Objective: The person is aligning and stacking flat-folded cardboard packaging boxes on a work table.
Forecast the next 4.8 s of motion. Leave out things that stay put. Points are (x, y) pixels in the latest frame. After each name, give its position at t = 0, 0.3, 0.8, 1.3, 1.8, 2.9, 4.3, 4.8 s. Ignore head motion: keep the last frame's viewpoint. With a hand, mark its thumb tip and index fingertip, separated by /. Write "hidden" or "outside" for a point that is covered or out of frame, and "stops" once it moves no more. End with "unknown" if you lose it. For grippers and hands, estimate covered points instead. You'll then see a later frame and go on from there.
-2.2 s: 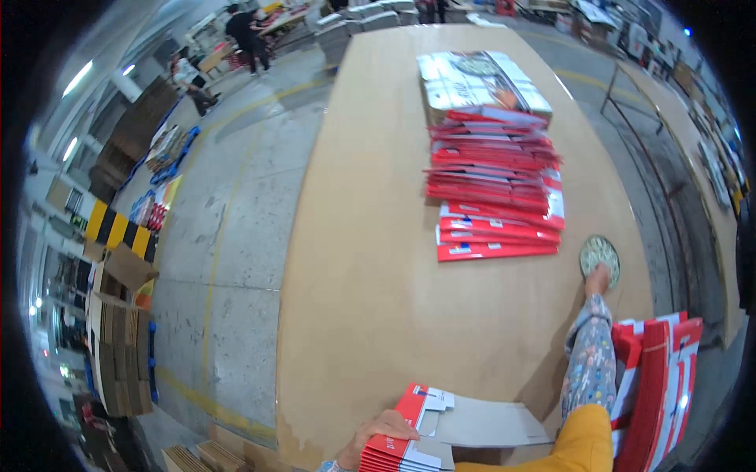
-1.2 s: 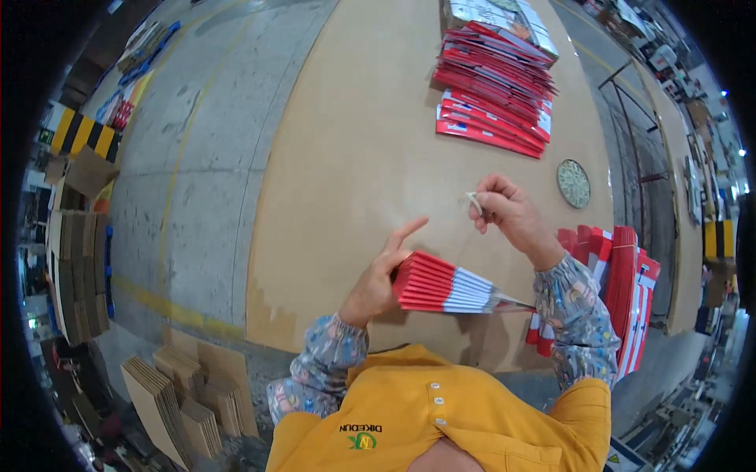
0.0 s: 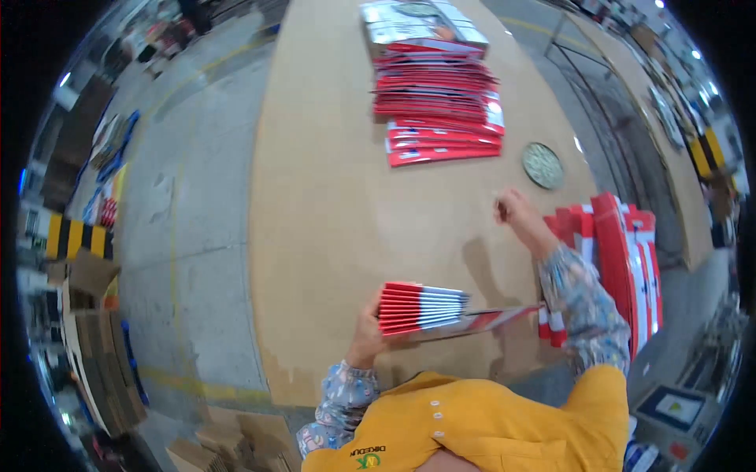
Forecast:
bundle of red and white flat-folded boxes: (428, 312) (432, 318) (432, 309) (445, 312) (435, 302) (440, 358) (438, 360) (446, 348)
left hand: (419, 323)/(410, 285) (419, 330)/(409, 299) (422, 327)/(412, 290) (428, 325)/(422, 295) (422, 314)/(417, 292) (422, 361)/(417, 343) (428, 365)/(423, 344) (434, 362)/(423, 336)
right hand: (501, 200)/(498, 207) (528, 163)/(527, 163) outside outside unknown

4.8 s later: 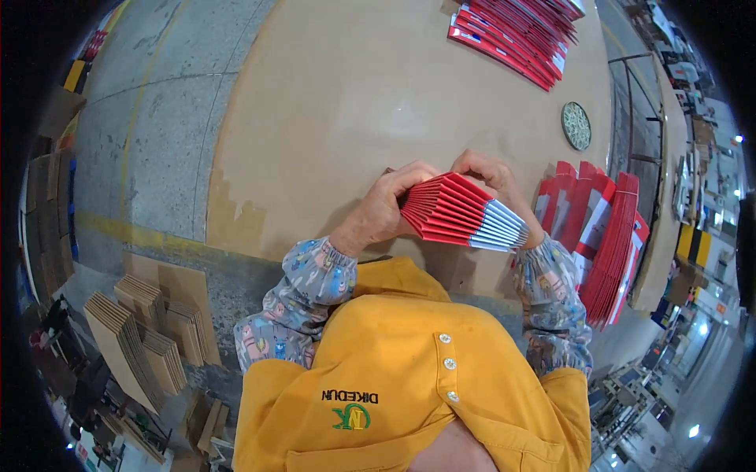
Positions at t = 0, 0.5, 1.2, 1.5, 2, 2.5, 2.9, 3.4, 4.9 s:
bundle of red and white flat-folded boxes: (463, 215) (471, 202) (469, 203) (467, 199) (463, 196) (466, 199) (452, 202) (453, 199) (457, 206)
pale rubber band: (455, 162) (457, 139) (429, 183) (419, 189) (415, 188) (418, 190) (400, 198) (403, 198) (404, 214)
left hand: (439, 228)/(442, 190) (450, 221)/(445, 176) (454, 219)/(453, 168) (451, 230)/(450, 169) (444, 237)/(444, 160) (468, 242)/(455, 150) (438, 238)/(421, 162) (443, 227)/(426, 183) (440, 226)/(426, 190)
right hand: (456, 184)/(456, 183) (467, 145)/(456, 149) (507, 234)/(514, 233) (482, 218)/(490, 204) (470, 217)/(472, 208) (472, 220)/(475, 206) (456, 218)/(457, 196) (489, 260)/(521, 234) (463, 245)/(459, 219)

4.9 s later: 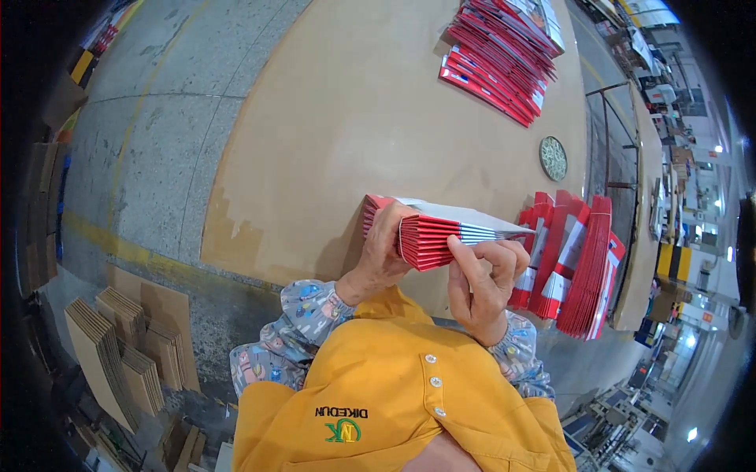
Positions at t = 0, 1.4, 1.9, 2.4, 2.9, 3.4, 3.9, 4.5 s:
bundle of red and white flat-folded boxes: (449, 232) (468, 223) (465, 258) (447, 295) (486, 406) (433, 415) (496, 451) (643, 313)
pale rubber band: (402, 240) hidden hidden hidden (486, 336) (484, 407) (509, 445) hidden
left hand: (432, 252)/(421, 218) (386, 229)/(389, 217) (389, 245)/(383, 206) (373, 268)/(366, 237) (395, 335)/(387, 311) (387, 374)/(404, 373) (485, 425)/(505, 425) (575, 263)/(561, 223)
right hand: (455, 266)/(454, 241) (392, 229)/(432, 186) (377, 256)/(427, 214) (376, 327)/(414, 294) (465, 413)/(538, 403) (426, 388)/(438, 385) (472, 411)/(494, 407) (648, 342)/(646, 328)

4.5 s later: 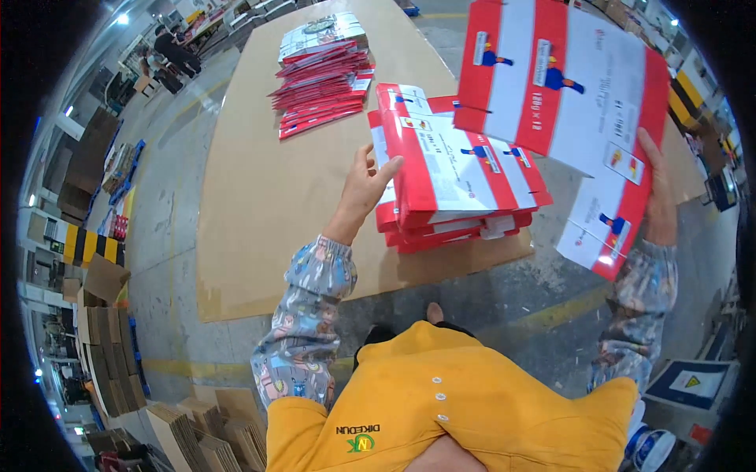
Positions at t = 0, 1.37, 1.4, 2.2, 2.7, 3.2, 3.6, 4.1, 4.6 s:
bundle of red and white flat-folded boxes: (573, 112) (439, 123) (440, 125) (441, 120) (461, 115) stops
stack of red and white flat-folded boxes: (321, 117) (321, 117) (321, 117) (321, 117) (321, 117) (321, 117) (321, 117) (320, 115) (297, 128)
left hand: (401, 161)/(373, 147) (398, 171)/(378, 155) (398, 171)/(378, 154) (406, 163)/(380, 149) (329, 198)/(322, 193) (293, 225)/(284, 212) (295, 232)/(283, 220) unknown
right hand: (640, 137)/(626, 131) (491, 108)/(492, 126) (492, 108)/(493, 126) (500, 104)/(502, 110) (544, 85)/(552, 79) (333, 98)/(337, 85) (393, 106)/(405, 111) (388, 100)/(393, 103) (349, 149)/(354, 150)

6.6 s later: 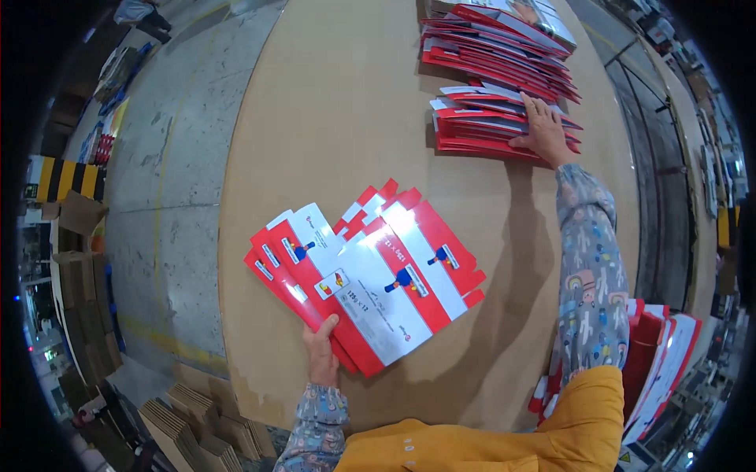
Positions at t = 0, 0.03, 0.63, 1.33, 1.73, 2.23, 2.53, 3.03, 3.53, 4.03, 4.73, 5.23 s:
stack of red and white flat-folded boxes: (372, 281) (372, 280) (371, 283) (346, 296) (353, 327) (346, 332) (300, 412) (311, 443) (330, 442) (359, 423) (396, 327) (394, 334)
small batch of red and white flat-folded boxes: (502, 112) (501, 112) (497, 97) (371, 258) (381, 299) hidden hidden hidden hidden hidden hidden hidden
left hand: (334, 317)/(320, 302) (334, 317)/(320, 302) (339, 316)/(325, 302) (353, 310)/(336, 303) (325, 319)/(331, 304) (351, 304)/(336, 285) (351, 367)/(308, 321) (376, 392)/(292, 351) (398, 381)/(334, 355) (371, 390)/(338, 377) (333, 302)/(334, 296) (340, 310)/(340, 307)
right hand: (512, 142)/(524, 93) (512, 142)/(523, 93) (519, 114)/(515, 99) (378, 246)/(380, 231) (345, 333)/(350, 295) (381, 298)/(386, 256) (401, 307)/(410, 251) (406, 359)/(395, 323) (418, 332)/(402, 312) (421, 350)/(422, 347) (502, 173)/(514, 146) (515, 155)/(508, 137)

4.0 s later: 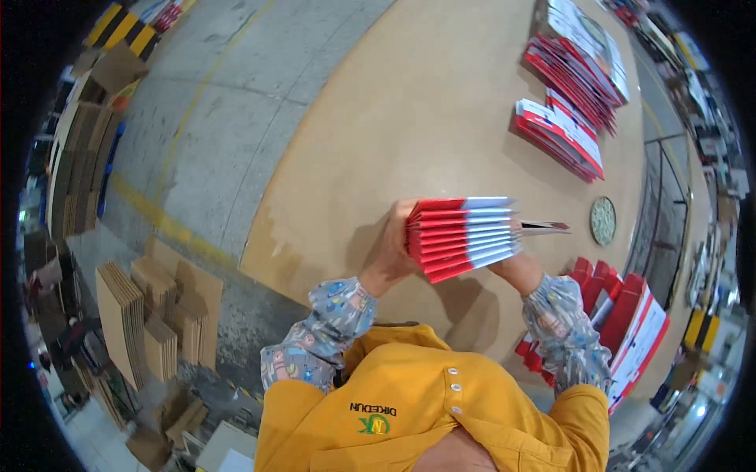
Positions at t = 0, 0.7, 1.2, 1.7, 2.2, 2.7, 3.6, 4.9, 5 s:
stack of red and white flat-folded boxes: (464, 236) (434, 235) (434, 239) (434, 239) (435, 225) (436, 225) (461, 214) (445, 230) (447, 229)
few red and white flat-folded boxes: (559, 132) (559, 132) (550, 138) (542, 100) (446, 207) hidden hidden hidden hidden
left hand: (441, 246)/(430, 215) (393, 192)/(389, 191) (395, 202)/(391, 203) (399, 198)/(394, 197) (398, 189)/(389, 197) (406, 188)/(402, 182) (443, 250)/(416, 193) (444, 222)/(433, 217) (451, 229)/(431, 222)
right hand: (473, 240)/(481, 233) (549, 158)/(564, 144) (558, 155)/(557, 140) (548, 129)/(548, 124) (400, 206)/(411, 190) (409, 218)/(411, 199) (448, 244)/(465, 210) (418, 217)/(438, 220) (427, 217)/(442, 222)

